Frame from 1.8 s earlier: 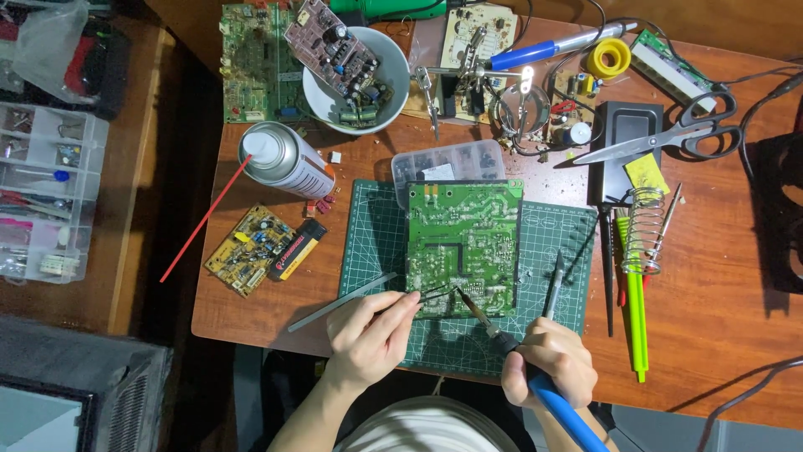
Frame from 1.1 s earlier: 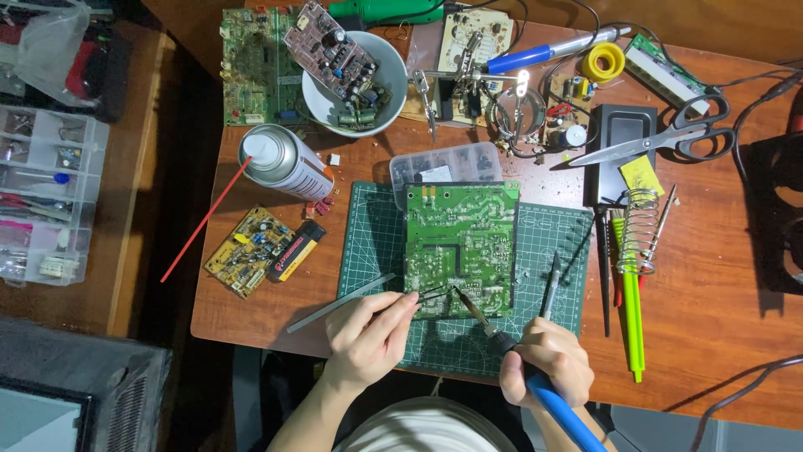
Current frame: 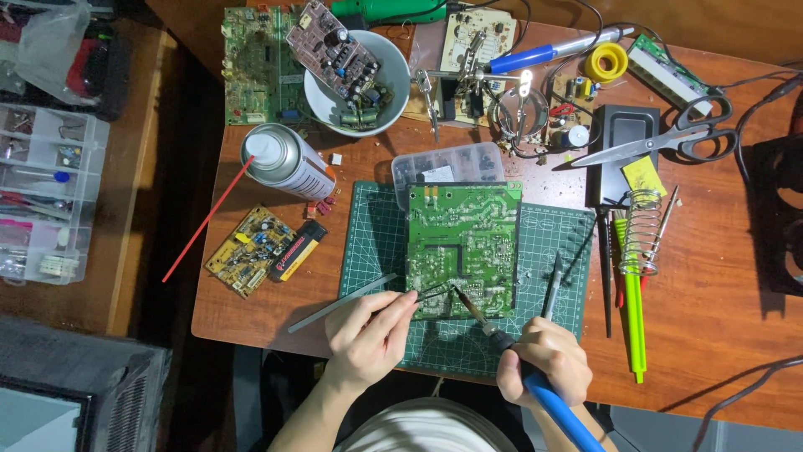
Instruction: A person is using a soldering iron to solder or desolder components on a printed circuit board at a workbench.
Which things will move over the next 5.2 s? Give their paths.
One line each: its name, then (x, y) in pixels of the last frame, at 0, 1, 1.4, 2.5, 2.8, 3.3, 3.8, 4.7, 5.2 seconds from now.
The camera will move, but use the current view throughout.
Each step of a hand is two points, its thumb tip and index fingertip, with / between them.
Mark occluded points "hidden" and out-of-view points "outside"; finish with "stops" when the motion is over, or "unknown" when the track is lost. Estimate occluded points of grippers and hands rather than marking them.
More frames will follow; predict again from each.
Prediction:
right hand: (507, 349)/(514, 354) (509, 351)/(515, 356) (512, 356)/(518, 357) (510, 352)/(516, 358) (512, 354)/(518, 358) (512, 352)/(518, 358) (517, 350)/(522, 356) stops

